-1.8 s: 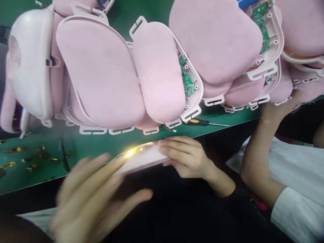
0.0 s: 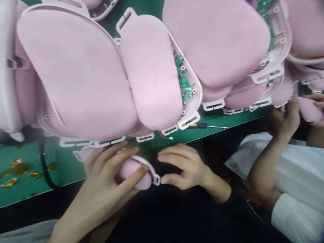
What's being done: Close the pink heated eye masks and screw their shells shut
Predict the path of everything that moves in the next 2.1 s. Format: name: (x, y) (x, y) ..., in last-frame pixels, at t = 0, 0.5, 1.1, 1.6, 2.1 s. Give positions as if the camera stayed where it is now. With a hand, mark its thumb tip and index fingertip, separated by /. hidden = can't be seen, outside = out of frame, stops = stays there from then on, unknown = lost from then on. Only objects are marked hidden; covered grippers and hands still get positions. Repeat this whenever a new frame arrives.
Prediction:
pink heated eye mask with padded cover: (127, 167) (123, 173) (118, 173) (118, 172) (123, 171)
black and yellow screwdriver: (202, 126) (251, 172) (195, 184) (185, 185) (187, 185)
left hand: (135, 174)/(146, 170) (138, 174)/(135, 157) (141, 174)/(133, 159) (141, 173)/(131, 160) (136, 173)/(149, 176)
right hand: (166, 177)/(163, 155) (201, 178)/(198, 168) (155, 206)/(145, 182) (160, 184)/(148, 184) (162, 184)/(151, 187)

